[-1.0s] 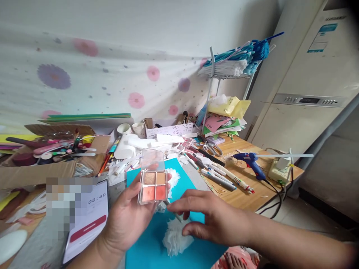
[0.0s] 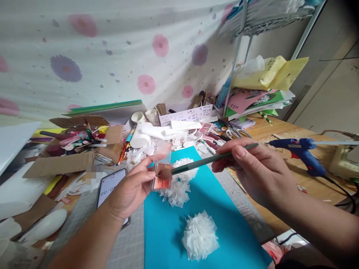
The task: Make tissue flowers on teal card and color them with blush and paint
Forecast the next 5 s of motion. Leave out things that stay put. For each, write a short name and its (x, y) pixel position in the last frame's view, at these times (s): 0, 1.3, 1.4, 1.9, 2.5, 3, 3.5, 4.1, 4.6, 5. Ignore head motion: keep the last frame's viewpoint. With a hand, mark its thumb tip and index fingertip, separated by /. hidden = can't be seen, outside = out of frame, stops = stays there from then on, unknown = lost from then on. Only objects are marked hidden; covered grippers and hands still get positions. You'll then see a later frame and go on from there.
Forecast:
clear four-color blush palette: (162, 174) (163, 177) (162, 177) (162, 176) (163, 177) (164, 178) (164, 177) (165, 177) (167, 177) (168, 179)
green-handled makeup brush: (212, 159) (208, 175) (211, 173) (212, 171) (209, 177) (211, 181) (212, 180) (218, 175) (222, 177) (224, 180)
left hand: (156, 171)/(165, 156) (160, 173)/(164, 156) (160, 173)/(164, 156) (159, 174)/(163, 155) (160, 175)/(164, 156) (161, 175)/(165, 156) (160, 175)/(164, 156) (162, 174)/(164, 155) (164, 175)/(166, 155) (169, 178)/(169, 157)
right hand: (234, 149)/(222, 153) (227, 166)/(219, 174) (227, 165)/(219, 174) (229, 166)/(220, 172) (230, 169)/(220, 175) (230, 173)/(221, 179) (231, 173)/(222, 179) (234, 171)/(224, 177) (239, 173)/(228, 177) (242, 176)/(230, 181)

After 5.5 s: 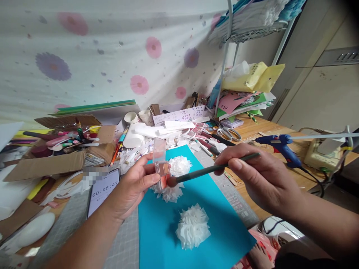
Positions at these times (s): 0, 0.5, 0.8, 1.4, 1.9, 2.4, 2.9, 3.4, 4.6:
clear four-color blush palette: (162, 173) (161, 172) (161, 172) (158, 170) (160, 172) (160, 172) (161, 172) (159, 171) (150, 165)
green-handled makeup brush: (212, 169) (210, 166) (208, 168) (199, 171) (207, 167) (208, 166) (211, 167) (206, 167) (187, 163)
left hand: (162, 171)/(162, 155) (162, 171)/(161, 154) (161, 171)/(161, 154) (157, 170)/(158, 154) (160, 171)/(159, 154) (160, 172)/(160, 153) (160, 172)/(160, 154) (159, 171)/(159, 153) (152, 165)/(152, 152)
right hand: (227, 163)/(218, 169) (224, 162)/(217, 168) (224, 164)/(215, 169) (217, 165)/(209, 169) (225, 163)/(214, 165) (225, 163)/(214, 167) (226, 162)/(215, 166) (221, 162)/(212, 168) (200, 157)/(195, 161)

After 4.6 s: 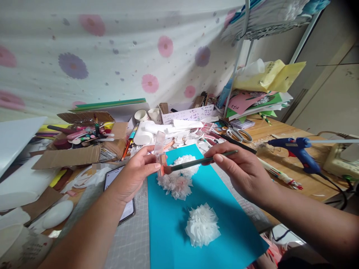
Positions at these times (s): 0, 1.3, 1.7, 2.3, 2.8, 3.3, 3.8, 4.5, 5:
green-handled makeup brush: (201, 161) (205, 161) (206, 165) stops
right hand: (214, 155)/(209, 159) (221, 160)/(212, 161) (222, 161)/(213, 162) stops

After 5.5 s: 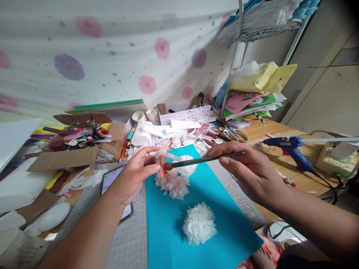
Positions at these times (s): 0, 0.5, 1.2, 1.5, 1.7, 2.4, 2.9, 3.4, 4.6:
clear four-color blush palette: (162, 163) (161, 163) (160, 163) (161, 166) (161, 168) (154, 158) stops
green-handled makeup brush: (204, 160) (202, 163) (212, 153) (213, 144) (207, 145) (199, 160) (197, 160) (193, 165) (191, 163)
left hand: (163, 163)/(162, 149) (163, 162)/(162, 150) (160, 159)/(159, 149) (160, 160)/(161, 150) (161, 163)/(163, 156) (151, 153)/(153, 150) (154, 155)/(154, 150) (152, 153)/(149, 148) (154, 154)/(150, 148)
right hand: (219, 159)/(210, 159) (217, 159)/(209, 160) (228, 149)/(219, 151) (227, 142)/(219, 141) (221, 144)/(214, 142) (210, 160)/(202, 161) (215, 157)/(206, 156) (207, 163)/(198, 163) (206, 161)/(198, 160)

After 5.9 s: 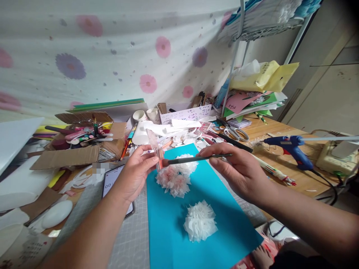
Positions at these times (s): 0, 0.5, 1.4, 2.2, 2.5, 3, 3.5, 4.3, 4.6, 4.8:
clear four-color blush palette: (159, 157) (159, 157) (162, 160) (162, 160) (163, 160) (163, 161) (163, 161) (154, 155) stops
green-handled makeup brush: (196, 158) (198, 158) (201, 165) (202, 166) (203, 166) (202, 167) (202, 167) (196, 168) (190, 171) (194, 163)
left hand: (161, 155)/(155, 146) (160, 155)/(155, 147) (162, 157)/(159, 148) (163, 158)/(160, 149) (162, 158)/(159, 149) (163, 159)/(159, 150) (164, 159)/(162, 151) (155, 152)/(150, 145) stops
right hand: (210, 160)/(202, 159) (211, 158)/(203, 157) (217, 161)/(209, 161) (217, 163)/(208, 164) (217, 164)/(208, 165) (219, 165)/(209, 167) (219, 165)/(208, 166) (213, 164)/(204, 165) (207, 167)/(198, 168) (207, 166)/(198, 165)

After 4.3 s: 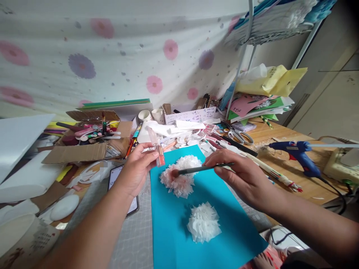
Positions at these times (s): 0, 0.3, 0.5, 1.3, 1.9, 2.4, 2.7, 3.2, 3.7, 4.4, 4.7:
clear four-color blush palette: (159, 154) (158, 154) (157, 154) (157, 155) (158, 155) (160, 156) (160, 155) (160, 156) (160, 156) (190, 148) (184, 148)
green-handled makeup brush: (202, 168) (196, 172) (200, 164) (199, 170) (196, 166) (202, 164) (204, 166) (191, 165) (197, 159) (229, 144) (225, 146)
left hand: (161, 151)/(156, 144) (159, 149)/(154, 145) (159, 150)/(154, 145) (158, 150)/(154, 146) (159, 150)/(154, 146) (162, 152)/(158, 146) (162, 151)/(157, 146) (162, 152)/(158, 146) (162, 152)/(159, 146) (192, 145)/(186, 140) (187, 146)/(181, 140)
right hand: (219, 165)/(210, 166) (213, 168)/(204, 168) (213, 167)/(204, 166) (212, 171)/(201, 172) (211, 165)/(203, 163) (215, 163)/(207, 163) (217, 163)/(210, 164) (202, 163)/(195, 163) (210, 155)/(204, 155) (243, 142)/(236, 142) (239, 143)/(231, 144)

